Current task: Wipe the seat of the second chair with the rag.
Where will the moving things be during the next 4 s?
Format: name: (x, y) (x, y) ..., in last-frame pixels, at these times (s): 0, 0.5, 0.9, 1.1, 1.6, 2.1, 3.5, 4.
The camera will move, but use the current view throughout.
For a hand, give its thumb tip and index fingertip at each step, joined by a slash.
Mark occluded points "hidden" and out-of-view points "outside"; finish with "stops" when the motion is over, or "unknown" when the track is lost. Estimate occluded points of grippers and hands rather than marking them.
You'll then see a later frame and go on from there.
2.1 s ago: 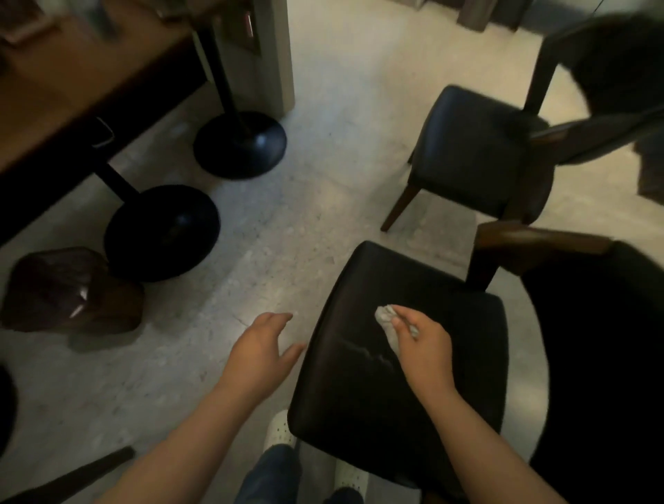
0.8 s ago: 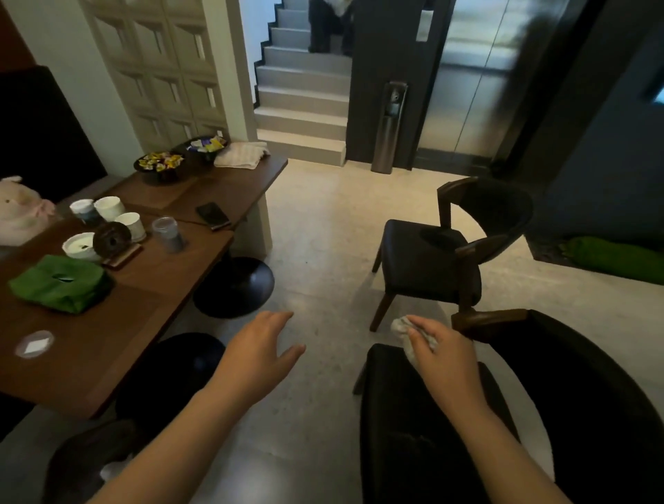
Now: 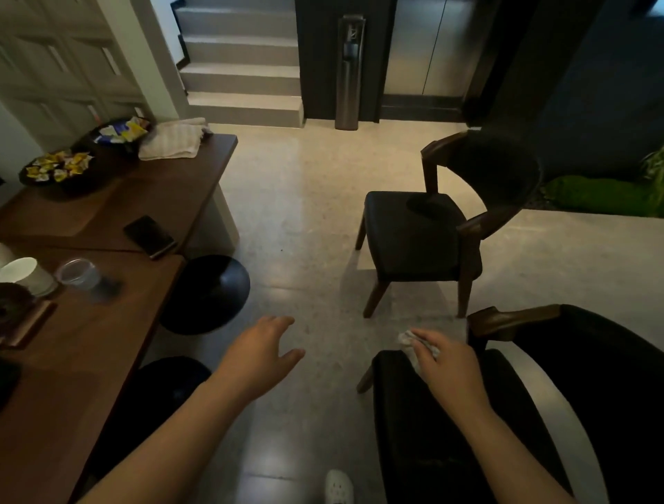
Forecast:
crumpled white rag: (413, 343) (394, 299) (390, 300) (408, 321) (451, 403) (436, 419) (516, 486) outside
left hand: (306, 346)/(294, 311) (316, 262)/(316, 244) (331, 244)/(340, 234) (357, 260)/(367, 251) (414, 329)/(430, 324) (443, 352)/(465, 360) (497, 437)/(529, 448) (493, 436)/(533, 450)
right hand: (410, 340)/(409, 327) (393, 293)/(395, 291) (392, 294)/(395, 294) (409, 316)/(415, 316) (456, 397)/(458, 400) (446, 419)/(444, 420) (515, 487)/(528, 494) outside

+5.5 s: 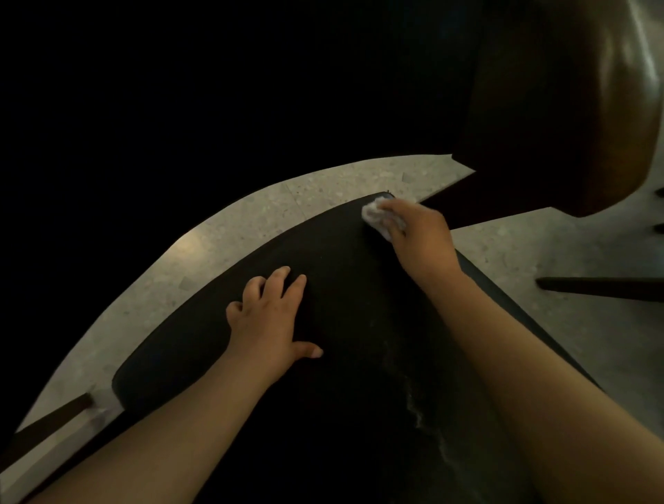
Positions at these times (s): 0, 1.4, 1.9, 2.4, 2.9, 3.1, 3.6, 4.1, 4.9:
crumpled white rag: (379, 215) (338, 211) (317, 217) (324, 227) (358, 246) (364, 219) (381, 214) (391, 215) (310, 265)
left hand: (320, 345)/(303, 266) (320, 347)/(303, 267) (320, 346)/(282, 268) (321, 347)/(284, 269) (320, 347)/(284, 269) (321, 348)/(284, 268) (320, 348)/(284, 268) (320, 348)/(284, 268) (321, 346)/(259, 274)
right hand: (389, 217)/(381, 197) (343, 209)/(337, 197) (317, 213)/(312, 204) (332, 220)/(320, 209) (366, 245)/(353, 233) (371, 218)/(361, 206) (386, 223)/(376, 208) (398, 213)/(387, 198) (324, 272)/(301, 264)

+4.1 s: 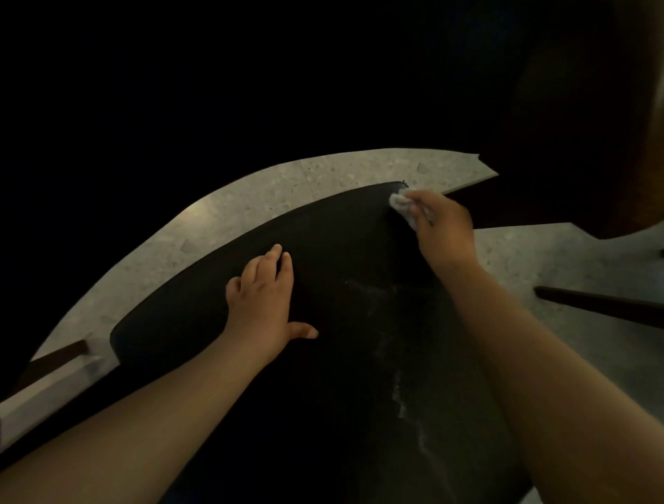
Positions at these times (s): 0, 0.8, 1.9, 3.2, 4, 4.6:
crumpled white rag: (404, 206) (315, 246) (374, 273) (443, 264) (469, 290) (498, 293)
left hand: (315, 328)/(289, 246) (317, 326)/(263, 248) (316, 326)/(265, 248) (341, 351)/(309, 261) (350, 364)/(321, 272) (356, 390)/(332, 286)
right hand: (411, 205)/(402, 188) (328, 255)/(307, 244) (385, 279)/(368, 263) (447, 278)/(441, 256) (479, 300)/(472, 278) (509, 301)/(504, 279)

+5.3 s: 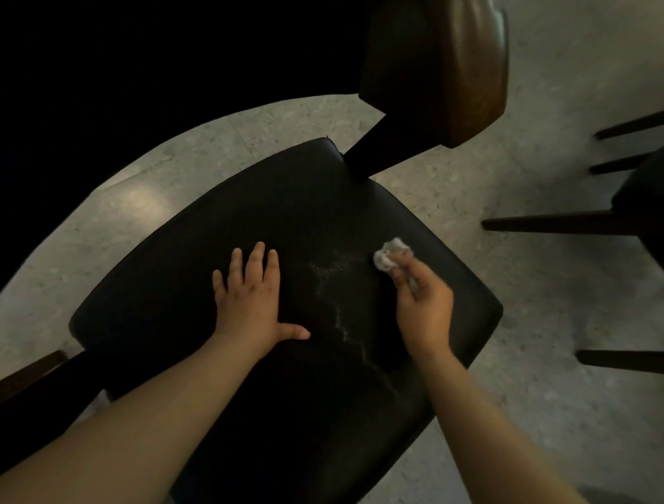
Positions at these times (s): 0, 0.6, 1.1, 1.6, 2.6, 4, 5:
crumpled white rag: (392, 257) (392, 284) (424, 262) (454, 267) (474, 303) (333, 241) (293, 270)
left hand: (307, 330)/(272, 244) (307, 328)/(272, 242) (325, 358)/(287, 272) (324, 359)/(288, 273) (323, 357)/(288, 271) (295, 347)/(238, 283) (287, 346)/(234, 282)
right hand: (394, 270)/(389, 251) (399, 294)/(394, 276) (427, 272)/(424, 253) (459, 276)/(455, 260) (479, 319)/(476, 297) (349, 243)/(333, 228) (312, 282)/(289, 272)

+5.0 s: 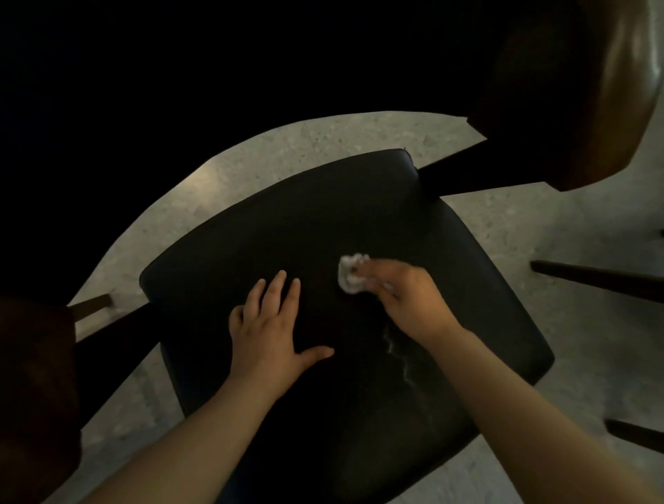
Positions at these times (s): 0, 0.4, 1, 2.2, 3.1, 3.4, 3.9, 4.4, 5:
crumpled white rag: (354, 273) (298, 219) (323, 251) (450, 353) (392, 292) (443, 383) (375, 317) (373, 324) (392, 356)
left hand: (332, 344)/(294, 272) (296, 323)/(251, 277) (286, 325)/(252, 281) (338, 345)/(314, 285) (332, 352)/(312, 286) (331, 351)/(311, 284) (304, 341)/(305, 288) stops
right hand: (370, 289)/(351, 274) (310, 221)/(296, 207) (334, 260)/(319, 240) (453, 363)/(454, 351) (392, 306)/(384, 290) (446, 395)/(441, 381) (363, 330)/(369, 311) (358, 339)/(367, 319) (371, 378)/(383, 354)

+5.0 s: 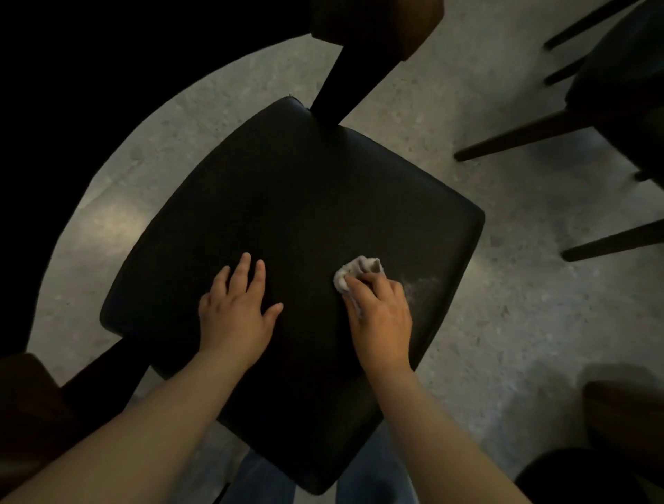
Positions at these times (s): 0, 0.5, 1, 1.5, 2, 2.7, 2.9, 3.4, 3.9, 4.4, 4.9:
crumpled white rag: (356, 273) (386, 283) (433, 273) (471, 294) (478, 303) (489, 255) (493, 216) (464, 287) (456, 288) (457, 284) (456, 301)
left hand: (280, 301)/(260, 256) (330, 319)/(310, 259) (332, 327)/(313, 263) (335, 326)/(316, 262) (334, 327)/(315, 262) (376, 311)/(366, 245) (375, 319)/(370, 250) stops
right hand: (346, 299)/(348, 276) (376, 300)/(381, 278) (423, 285)/(433, 266) (466, 298)/(477, 283) (481, 301)/(487, 294) (491, 253)/(504, 242) (497, 212)/(503, 203) (463, 293)/(460, 277) (451, 300)/(449, 280) (452, 296)/(453, 276) (448, 319)/(449, 295)

